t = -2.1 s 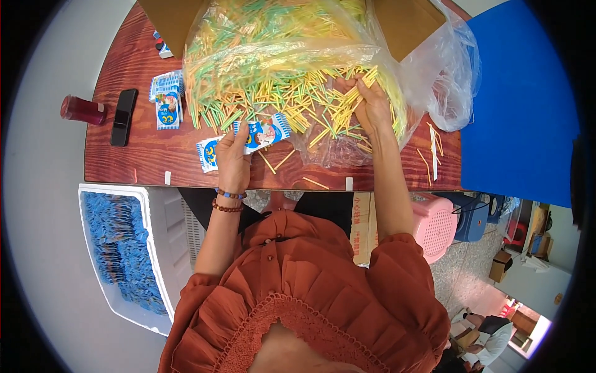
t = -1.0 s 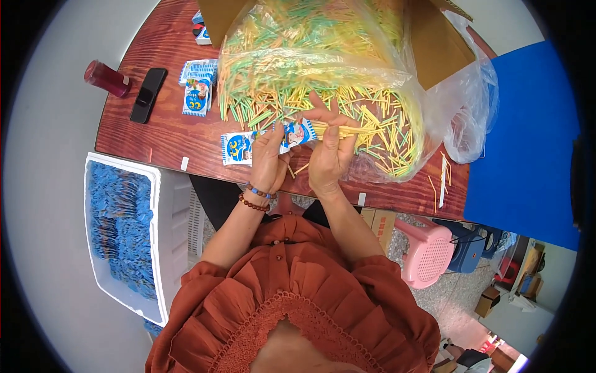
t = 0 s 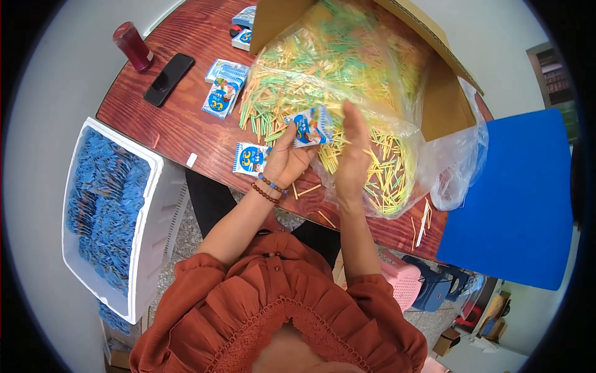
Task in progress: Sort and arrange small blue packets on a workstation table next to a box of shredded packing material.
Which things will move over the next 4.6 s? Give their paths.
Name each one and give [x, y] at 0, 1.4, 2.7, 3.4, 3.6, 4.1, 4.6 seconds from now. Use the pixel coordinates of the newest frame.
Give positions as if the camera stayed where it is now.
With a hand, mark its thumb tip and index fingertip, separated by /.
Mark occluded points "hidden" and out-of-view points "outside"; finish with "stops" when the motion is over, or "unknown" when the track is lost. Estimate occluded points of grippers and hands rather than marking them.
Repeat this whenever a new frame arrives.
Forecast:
blue and white candy packet: [308, 128] [221, 99] stops
blue and white candy packet: [255, 159] [262, 159] [314, 156] [304, 159] [307, 160] [303, 160] [300, 156]
left hand: [290, 122]/[305, 118] [217, 120]/[213, 111] [290, 141]/[296, 146] [285, 141]/[290, 153] [287, 142]/[292, 154] [284, 143]/[290, 153] [281, 141]/[287, 151]
right hand: [349, 132]/[345, 106] [283, 149]/[287, 147] [342, 160]/[337, 157] [379, 170]/[379, 167] [370, 176]/[363, 167] [371, 176]/[371, 171] [371, 161]/[380, 151]

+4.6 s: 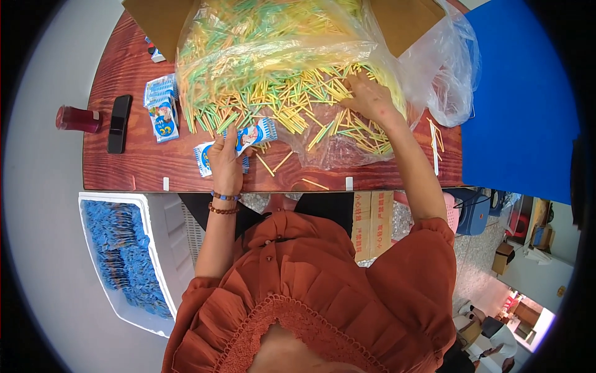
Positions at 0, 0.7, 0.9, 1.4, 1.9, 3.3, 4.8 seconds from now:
blue and white candy packet: [251, 135] [253, 135] [258, 134] [265, 121] [264, 116] [271, 96] [164, 121]
bunch of yellow candy sticks: [357, 86] [352, 84] [346, 89] [325, 88] [303, 95] hidden hidden
left hand: [231, 128]/[242, 134] [233, 127]/[244, 134] [238, 126]/[250, 132] [244, 116]/[259, 121] [243, 112]/[261, 115] [248, 96]/[263, 89] [165, 123]/[151, 126]
right hand: [345, 100]/[351, 86] [345, 85]/[341, 82] [341, 88]/[334, 80] [328, 82]/[317, 74] [292, 94]/[279, 89] [333, 77]/[316, 63] [299, 111]/[298, 111]

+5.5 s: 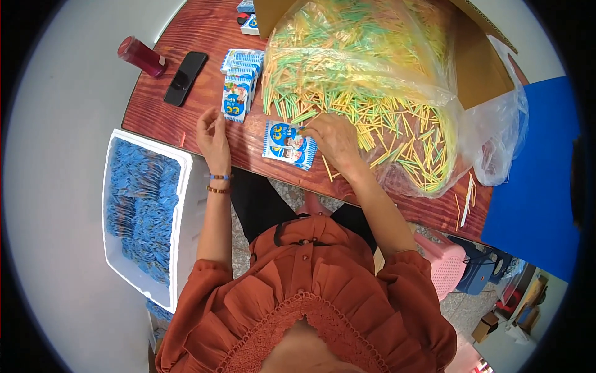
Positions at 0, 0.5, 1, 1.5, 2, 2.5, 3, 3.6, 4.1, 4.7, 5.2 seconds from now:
blue and white candy packet: [290, 143] [325, 143] [324, 145] [323, 140] [323, 148] [321, 147] [324, 147] [328, 147] [334, 146] [342, 131] [347, 130]
bunch of yellow candy sticks: hidden hidden hidden hidden hidden hidden hidden hidden [399, 109] [390, 118] [414, 128]
large clear plastic bag of candy sticks: [364, 82] [364, 82] [364, 82] [364, 82] [364, 82] [368, 61] [364, 68] stops
left hand: [221, 115]/[213, 108] [310, 134]/[309, 120] [316, 139]/[317, 138] [308, 131]/[315, 133] [310, 136]/[318, 141] [309, 136]/[317, 139] [310, 136]/[316, 141] [313, 136]/[320, 140] [320, 135]/[328, 137] [328, 124]/[335, 127] [330, 120]/[342, 119]
right hand: [306, 134]/[313, 132] [342, 136]/[338, 139] [340, 144]/[334, 141] [356, 148]/[353, 137] [371, 127]/[366, 121] [390, 61]/[389, 57] [350, 73]/[352, 72] [381, 99]/[383, 98] [394, 110]/[392, 119] [391, 114]/[386, 110] [413, 124]/[403, 114]

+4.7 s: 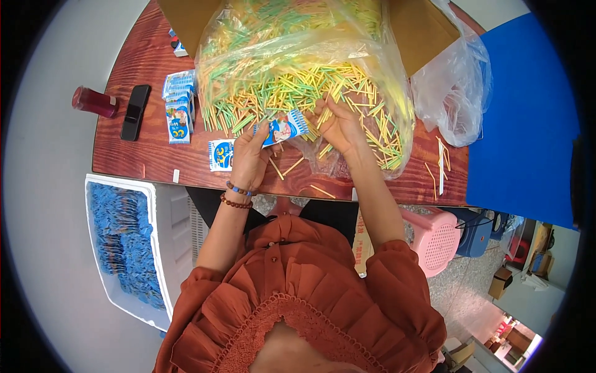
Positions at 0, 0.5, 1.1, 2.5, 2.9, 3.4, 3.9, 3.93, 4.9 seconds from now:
blue and white candy packet: [282, 128] [284, 126] [281, 125] [283, 105] [262, 93] [180, 132] stops
blue and white candy packet: [229, 155] [229, 155] [229, 155] [229, 155] [229, 155] [229, 155] [233, 156] [235, 155] [246, 142]
bunch of yellow candy sticks: [331, 103] [342, 107] [331, 102] hidden hidden hidden hidden hidden hidden
left hand: [265, 125]/[274, 126] [264, 121]/[277, 117] [264, 120]/[278, 115] [269, 103]/[281, 96] [249, 104]/[258, 91] [172, 143]/[173, 140] [170, 135]/[167, 133] [170, 135]/[167, 133] [239, 133]/[238, 132]
right hand: [331, 98]/[324, 95] [338, 103]/[328, 96] [328, 97]/[315, 93] [292, 89]/[285, 69] [268, 100]/[265, 94] [185, 120]/[194, 123] [251, 145]/[258, 132] [252, 144]/[259, 132] [263, 128]/[263, 123]

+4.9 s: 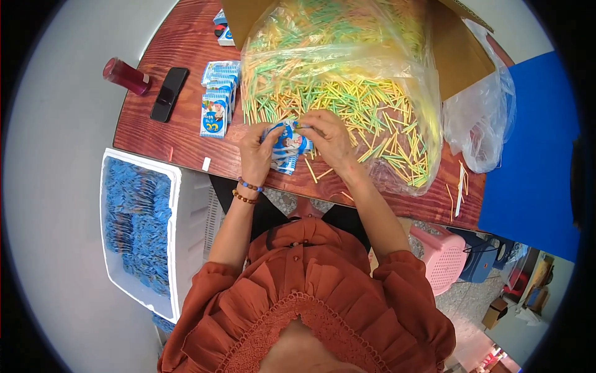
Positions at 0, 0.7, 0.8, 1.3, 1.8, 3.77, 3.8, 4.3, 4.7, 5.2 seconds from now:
blue and white candy packet: [287, 140] [289, 146] [294, 150] [303, 155] [301, 147] [299, 146] [297, 146] [290, 139] stops
left hand: [280, 130]/[278, 129] [279, 137]/[279, 135] [282, 143]/[284, 141] [287, 141]/[292, 142] [289, 138]/[291, 138] [283, 130]/[293, 140] [283, 130]/[293, 141] [274, 130]/[285, 142] [267, 131]/[275, 144] [270, 132]/[280, 137]
right hand: [304, 128]/[304, 124] [305, 141]/[307, 147] [308, 150]/[308, 154] [318, 147]/[312, 151] [312, 147]/[310, 143] [332, 157]/[327, 147] [331, 157]/[326, 146] [332, 124]/[329, 120] [338, 78]/[342, 75] [356, 93]/[358, 91]

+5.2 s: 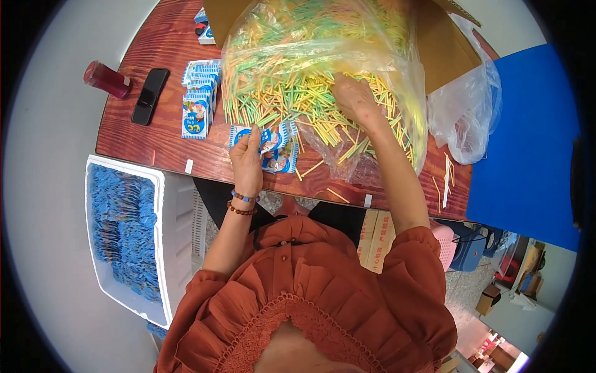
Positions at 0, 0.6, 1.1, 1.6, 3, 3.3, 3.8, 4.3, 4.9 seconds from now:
blue and white candy packet: [273, 138] [275, 138] [279, 137] [290, 130] [306, 127] [308, 124] [310, 115] [298, 109] [289, 111]
bunch of yellow and green candy sticks: hidden hidden [349, 103] [350, 106] [344, 115] [347, 107] [343, 105] hidden hidden
left hand: [254, 131]/[264, 136] [258, 131]/[266, 139] [262, 128]/[273, 137] [273, 124]/[283, 135] [289, 116]/[298, 131] [291, 113]/[298, 131] [290, 105]/[303, 111] [279, 103]/[294, 110] [275, 108]/[289, 117]
right hand: [340, 90]/[341, 88] [329, 102]/[337, 96] [341, 106]/[348, 103] [348, 103]/[341, 101] [341, 109]/[329, 101] [338, 105]/[327, 93] [331, 101]/[323, 89] [375, 102]/[369, 94] [362, 112]/[359, 109]

